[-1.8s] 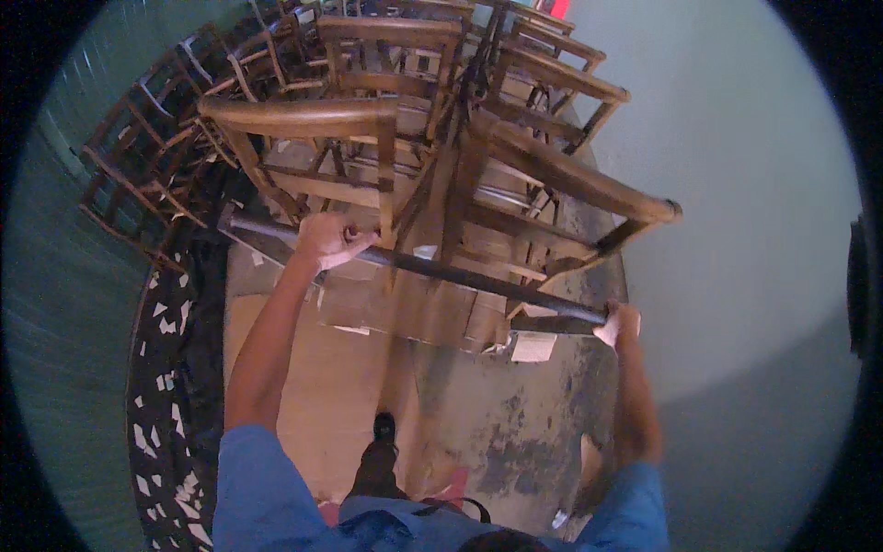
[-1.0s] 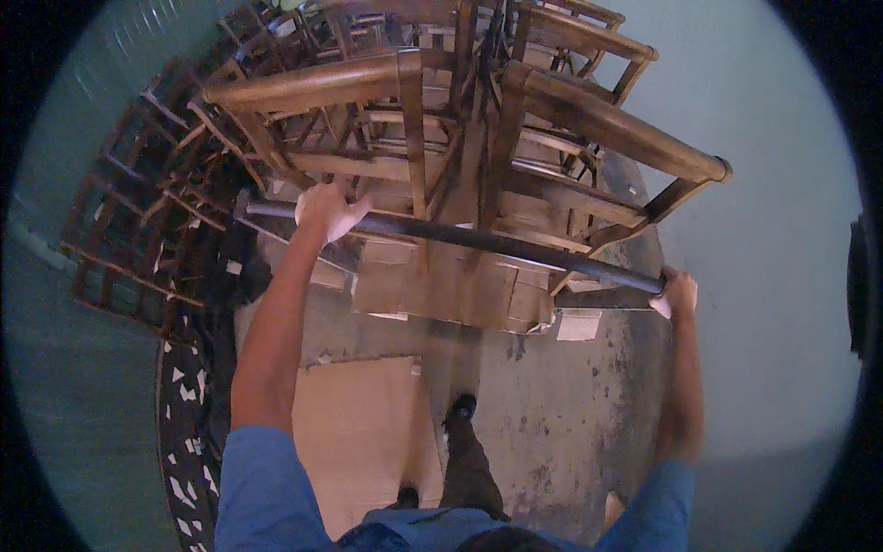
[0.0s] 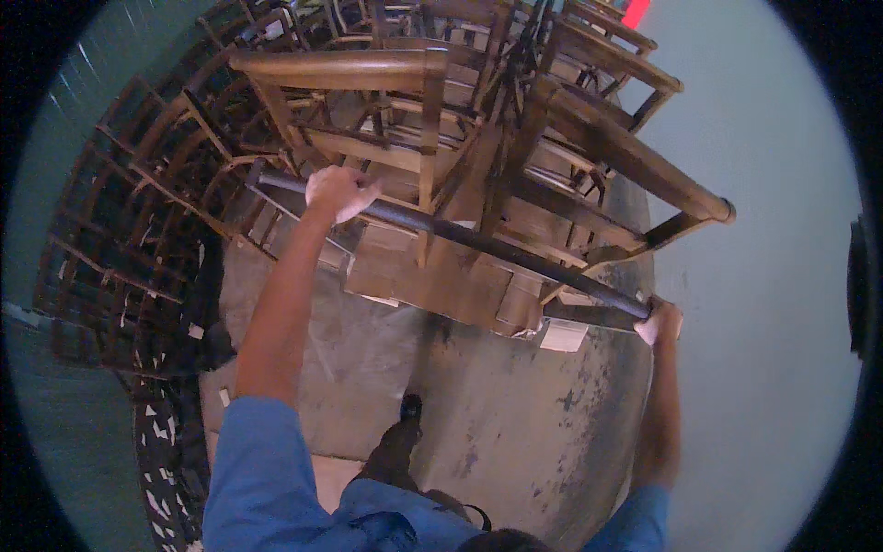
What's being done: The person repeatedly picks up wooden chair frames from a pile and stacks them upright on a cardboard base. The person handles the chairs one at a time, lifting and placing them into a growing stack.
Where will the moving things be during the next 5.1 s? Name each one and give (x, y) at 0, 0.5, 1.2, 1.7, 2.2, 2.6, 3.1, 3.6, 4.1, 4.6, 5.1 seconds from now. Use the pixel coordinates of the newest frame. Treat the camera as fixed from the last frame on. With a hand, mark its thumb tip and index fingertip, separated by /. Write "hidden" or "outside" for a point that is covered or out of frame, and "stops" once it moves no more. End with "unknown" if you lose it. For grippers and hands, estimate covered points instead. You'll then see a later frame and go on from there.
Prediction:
platform cart loaded with wooden chair frames: (462, 196) (521, 125) (563, 103) (558, 80) (572, 62) (564, 51) (528, 31) (502, 6) (490, 1) outside outside
left hand: (374, 190)/(354, 187) (450, 104)/(430, 105) (490, 77)/(478, 79) (485, 60)/(477, 63) (511, 42)/(503, 47) (518, 35)/(510, 38) (501, 25)/(495, 26) (485, 3)/(480, 5) outside/(468, 2) outside outside
right hand: (641, 324)/(646, 312) (644, 223)/(650, 214) (620, 148)/(625, 144) (593, 100)/(598, 99) (599, 71)/(601, 72) (592, 60)/(594, 62) (561, 51)/(566, 49) (534, 22)/(539, 21) (516, 12)/(522, 11) (508, 10)/(513, 10) (501, 3)/(506, 2)

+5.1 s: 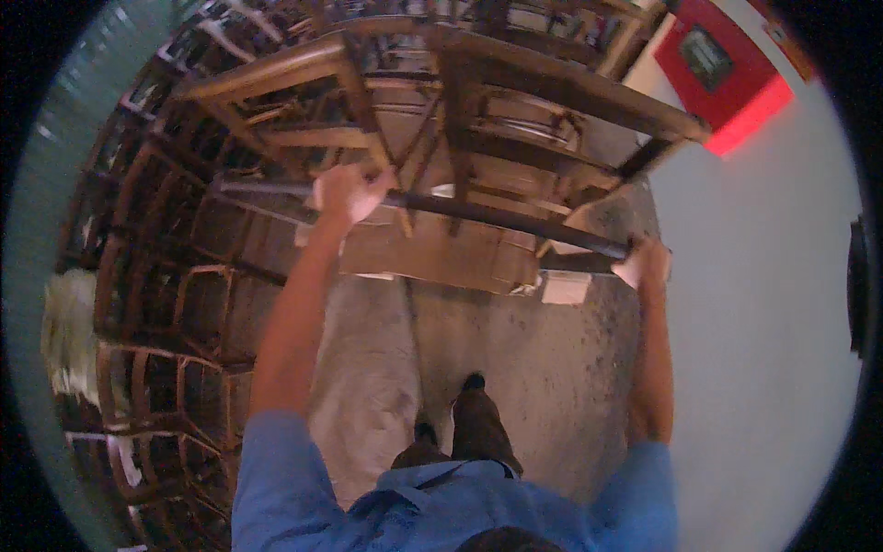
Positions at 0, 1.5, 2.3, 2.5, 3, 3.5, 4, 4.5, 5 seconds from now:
platform cart loaded with wooden chair frames: (441, 177) (382, 147) (404, 131) (416, 126) (422, 72) (445, 46) (469, 30) (497, 18) (511, 18)
left hand: (388, 173)/(370, 178) (326, 119)/(315, 130) (323, 96)/(316, 98) (324, 90)/(317, 91) (351, 49)/(341, 57) (385, 27)/(379, 33) (412, 9)/(404, 16) (438, 2)/(428, 6) outside/(457, 2)
right hand: (618, 262)/(627, 244) (611, 256)/(623, 251) (599, 242)/(614, 235) (602, 246)/(620, 235) (573, 173)/(587, 166) (589, 156)/(601, 151) (590, 124)/(602, 117) (591, 95)/(601, 92) (602, 91)/(612, 88)

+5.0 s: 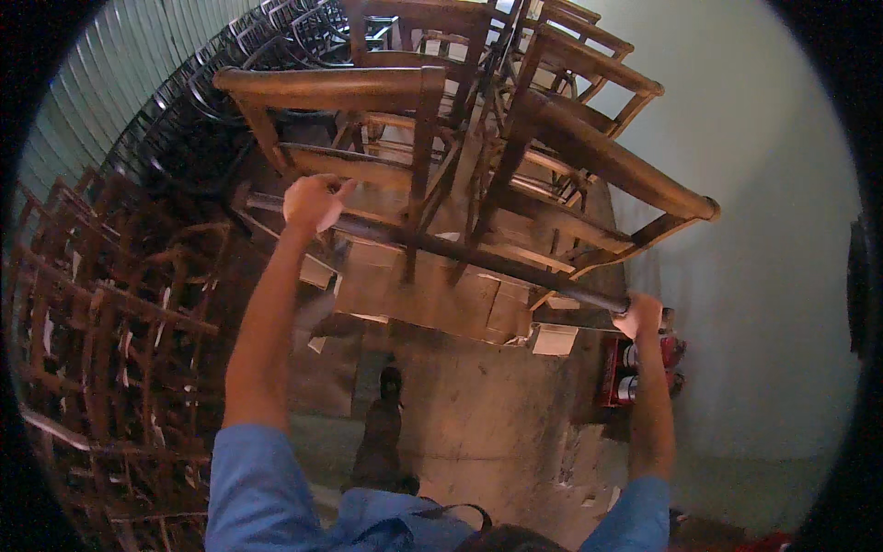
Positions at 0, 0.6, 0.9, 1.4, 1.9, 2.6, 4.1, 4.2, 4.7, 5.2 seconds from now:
platform cart loaded with wooden chair frames: (455, 210) (466, 151) (482, 143) (520, 135) (534, 138) (561, 131) (600, 132) (595, 130) (668, 151) (696, 163)
left hand: (352, 186)/(337, 192) (380, 121)/(365, 129) (384, 103)/(365, 109) (400, 88)/(381, 97) (434, 81)/(415, 89) (463, 68)/(446, 70) (541, 81)/(527, 80) (534, 76)/(519, 76) (608, 90)/(587, 89) (651, 107)/(634, 105)
right hand: (615, 316)/(625, 300) (621, 267)/(632, 254) (627, 260)/(637, 249) (640, 257)/(648, 245) (644, 258)/(653, 249) (650, 245)/(661, 241) (666, 242)/(674, 238) (667, 239)/(676, 238) (712, 244)/(719, 245) (731, 240)/(736, 240)

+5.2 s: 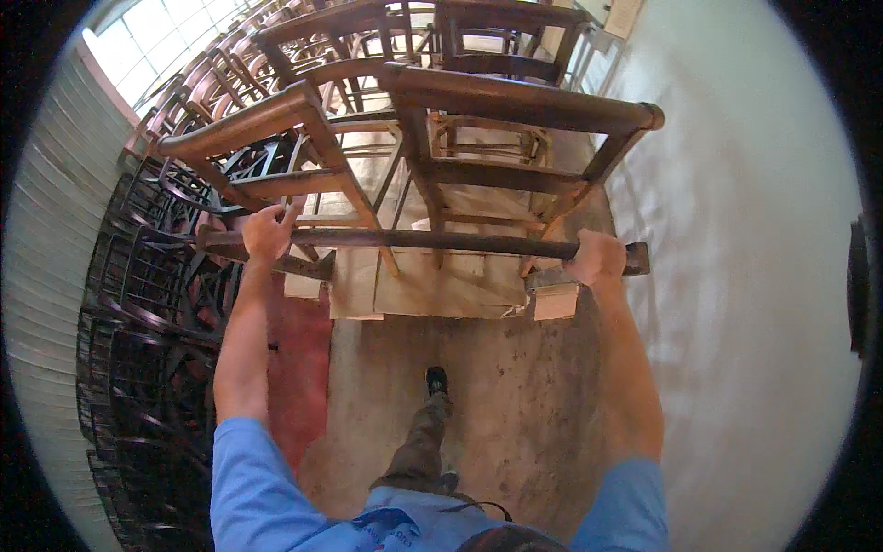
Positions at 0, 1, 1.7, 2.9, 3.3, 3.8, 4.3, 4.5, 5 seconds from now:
platform cart loaded with wooden chair frames: (421, 204) (467, 51) (459, 22) outside outside outside outside outside outside
left hand: (301, 200)/(289, 213) (386, 51)/(375, 61) (417, 20)/(409, 26) outside outside outside outside outside outside
right hand: (571, 254)/(585, 243) (567, 91)/(573, 86) (541, 44)/(547, 41) (512, 7)/(516, 5) outside outside outside outside outside

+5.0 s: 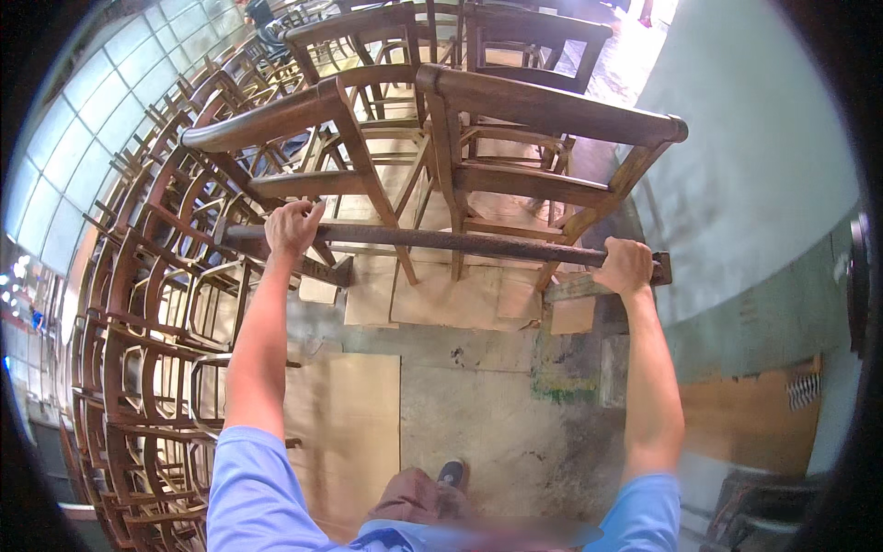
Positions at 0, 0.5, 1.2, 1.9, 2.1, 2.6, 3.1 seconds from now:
platform cart loaded with wooden chair frames: (435, 207) (443, 115) (450, 46) (458, 25) (457, 21) (457, 7) outside
left hand: (321, 204)/(313, 210) (375, 115)/(365, 124) (399, 45)/(389, 53) (426, 21)/(417, 27) (430, 18)/(423, 24) (430, 5)/(425, 10) outside
right hand: (598, 264)/(609, 256) (567, 155)/(574, 150) (540, 67)/(546, 64) (532, 40)/(534, 37) (527, 38)/(530, 36) (518, 20)/(519, 18) (507, 3)/(509, 2)

